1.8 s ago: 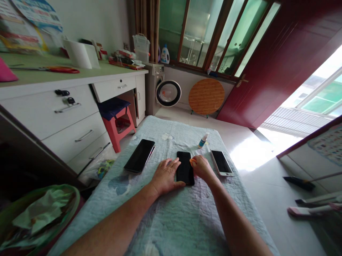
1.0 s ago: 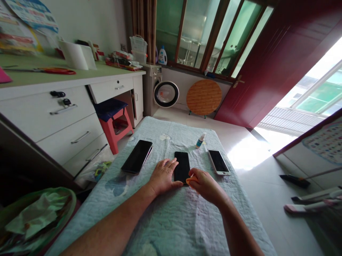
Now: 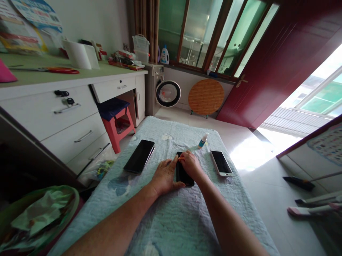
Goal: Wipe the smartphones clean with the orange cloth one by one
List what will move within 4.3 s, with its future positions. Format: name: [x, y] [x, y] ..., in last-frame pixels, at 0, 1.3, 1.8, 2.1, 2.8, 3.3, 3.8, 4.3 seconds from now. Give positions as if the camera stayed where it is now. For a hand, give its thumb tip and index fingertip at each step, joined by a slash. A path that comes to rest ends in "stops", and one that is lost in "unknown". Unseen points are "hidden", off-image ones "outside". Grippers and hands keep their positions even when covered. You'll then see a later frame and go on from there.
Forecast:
black smartphone with white label on its back: [184, 169] [185, 168] [185, 168] [184, 165] [177, 161] [180, 165] [179, 167] [178, 167]
small orange cloth: [181, 159] [194, 164] [195, 169] [195, 165] [189, 169] [190, 168] [186, 171] [187, 171]
left hand: [184, 186]/[179, 157] [185, 186]/[182, 164] [185, 186]/[183, 165] [189, 187]/[183, 162] [175, 171]/[172, 152] [178, 178]/[175, 155] [180, 187]/[176, 158] [179, 188]/[175, 157]
right hand: [181, 158]/[181, 160] [194, 164]/[193, 165] [193, 166]/[193, 168] [194, 163]/[193, 163] [186, 167]/[186, 167] [189, 166]/[188, 167] [186, 170]/[183, 170] [187, 172]/[182, 170]

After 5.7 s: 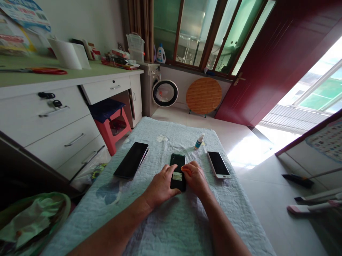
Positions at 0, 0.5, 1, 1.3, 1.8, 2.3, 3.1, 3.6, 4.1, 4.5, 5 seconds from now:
small orange cloth: [185, 169] [182, 184] [183, 168] [181, 169] [175, 184] [184, 188] [175, 186] [175, 186] [181, 186] [184, 182] [185, 183]
left hand: [178, 191]/[179, 166] [179, 190]/[172, 168] [177, 192]/[172, 170] [177, 192]/[172, 171] [176, 189]/[172, 170] [175, 192]/[172, 171] [174, 192]/[173, 170] stops
right hand: [186, 171]/[180, 170] [183, 185]/[177, 187] [184, 169]/[179, 169] [182, 170]/[177, 170] [177, 186]/[171, 188] [188, 190]/[182, 192] [176, 185]/[172, 187] [177, 187]/[172, 189] [184, 189]/[179, 191] [186, 186]/[183, 187] [186, 186]/[184, 187]

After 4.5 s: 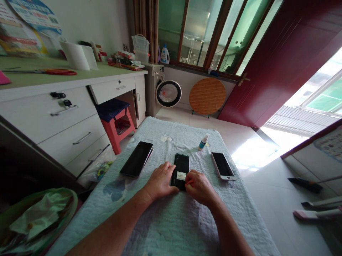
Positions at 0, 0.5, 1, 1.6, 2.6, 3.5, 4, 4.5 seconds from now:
right hand: [191, 186]/[188, 187] [191, 186]/[188, 187] [189, 186]/[185, 187] [187, 185]/[184, 186] [189, 178]/[188, 178] [189, 183]/[186, 185] [188, 180]/[186, 180] [187, 175]/[185, 176]

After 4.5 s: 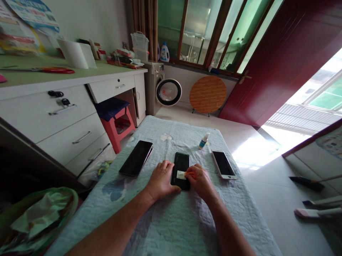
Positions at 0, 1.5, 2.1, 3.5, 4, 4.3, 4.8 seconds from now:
small orange cloth: [190, 175] [186, 161] [187, 151] [183, 153] [185, 154] [187, 156] [182, 158]
right hand: [187, 174]/[186, 175] [188, 162]/[184, 163] [188, 156]/[184, 153] [185, 157]/[179, 154] [188, 157]/[182, 155] [188, 157]/[185, 154] [184, 162]/[179, 157]

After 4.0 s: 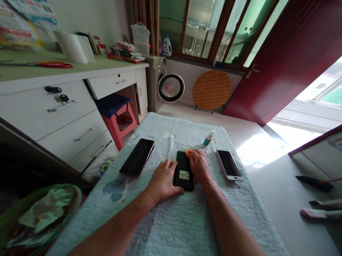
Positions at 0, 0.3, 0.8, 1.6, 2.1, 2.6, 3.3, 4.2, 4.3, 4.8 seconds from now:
small orange cloth: [188, 153] [190, 155] [185, 157] [189, 154] [187, 151] [182, 149] [188, 150] [181, 149] [182, 149] [188, 149]
right hand: [191, 156]/[185, 154] [191, 156]/[189, 153] [187, 162]/[182, 156] [189, 157]/[185, 156] [189, 152]/[184, 153] [185, 149]/[180, 151] [190, 149]/[187, 147] [183, 149]/[179, 149] [185, 149]/[181, 149] [190, 150]/[186, 150]

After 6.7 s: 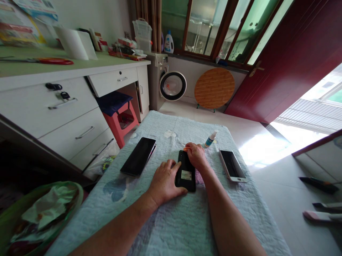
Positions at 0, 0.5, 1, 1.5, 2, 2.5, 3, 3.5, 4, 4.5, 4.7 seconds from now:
small orange cloth: [186, 149] [191, 149] [194, 153] [194, 175] [194, 183] [195, 186] stops
right hand: [188, 149]/[185, 148] [192, 150]/[190, 149] [195, 154]/[193, 155] [195, 175]/[193, 178] [198, 186]/[194, 189] [196, 187]/[194, 191] [198, 190]/[194, 192] [197, 191]/[194, 192] [196, 191]/[193, 193] [195, 189]/[193, 192] [194, 188]/[192, 190]

